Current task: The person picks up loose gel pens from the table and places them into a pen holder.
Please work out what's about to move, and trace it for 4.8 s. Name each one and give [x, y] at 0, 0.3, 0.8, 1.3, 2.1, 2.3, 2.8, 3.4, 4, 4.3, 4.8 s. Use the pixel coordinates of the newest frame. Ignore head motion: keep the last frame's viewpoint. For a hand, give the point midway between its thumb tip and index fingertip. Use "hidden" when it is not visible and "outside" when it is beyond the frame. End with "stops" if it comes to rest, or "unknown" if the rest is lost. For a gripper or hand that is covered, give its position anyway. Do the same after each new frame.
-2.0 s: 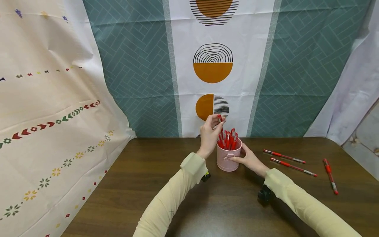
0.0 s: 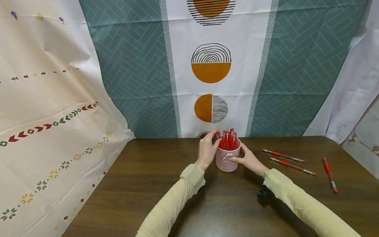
left hand: [218, 134] [218, 135] [218, 134] [214, 135] [220, 147] [222, 148] stops

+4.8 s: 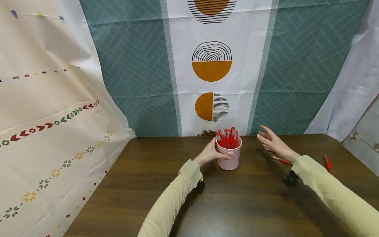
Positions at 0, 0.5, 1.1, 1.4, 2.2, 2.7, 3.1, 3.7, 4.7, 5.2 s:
red gel pen: [268, 149] [268, 149] [268, 149] [268, 149] [268, 148] [267, 150] [274, 142] [265, 135] [261, 127] [256, 124]
right hand: [259, 131] [275, 133] [271, 146] [271, 149] [272, 151] [277, 153] [278, 145] [270, 136] [261, 124] [257, 117]

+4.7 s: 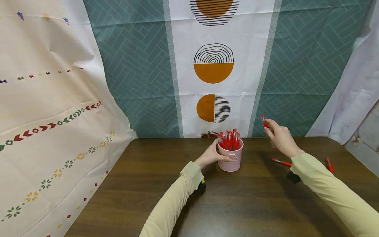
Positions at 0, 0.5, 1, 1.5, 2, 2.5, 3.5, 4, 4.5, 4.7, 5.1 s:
red gel pen: [266, 128] [261, 126] [253, 122] [246, 123] [242, 127] [242, 130] [240, 136] [238, 139] [239, 138] [239, 138] hidden
right hand: [263, 125] [258, 119] [252, 114] [245, 115] [241, 120] [240, 126] [239, 135] [238, 138] [237, 139] [238, 136] [247, 127]

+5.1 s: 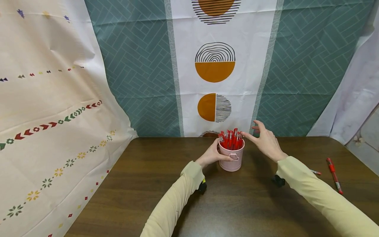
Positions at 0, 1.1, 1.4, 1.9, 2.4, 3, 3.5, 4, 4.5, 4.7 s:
red gel pen: [316, 172] [316, 172] [316, 172] [292, 162] [281, 158] [277, 143] [274, 133] [276, 141] [269, 135] [266, 134]
right hand: [249, 127] [272, 146] [273, 155] [281, 161] [281, 161] [280, 149] [269, 136] [267, 130] [263, 126] [261, 125]

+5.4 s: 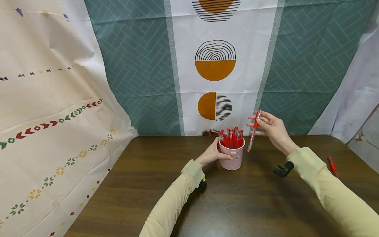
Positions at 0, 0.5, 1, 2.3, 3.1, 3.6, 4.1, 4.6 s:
red gel pen: [254, 131] [246, 124] [242, 128] [241, 136] [240, 138] [240, 138] [240, 137] hidden
right hand: [253, 116] [246, 110] [240, 116] [240, 131] [239, 138] [240, 137] [239, 136] [246, 132]

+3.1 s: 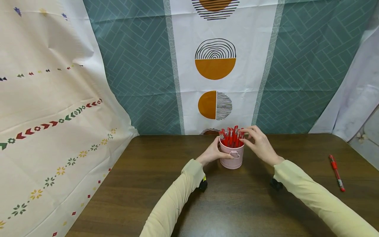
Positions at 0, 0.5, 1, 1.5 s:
right hand: [239, 137] [240, 136] [240, 135] [247, 131]

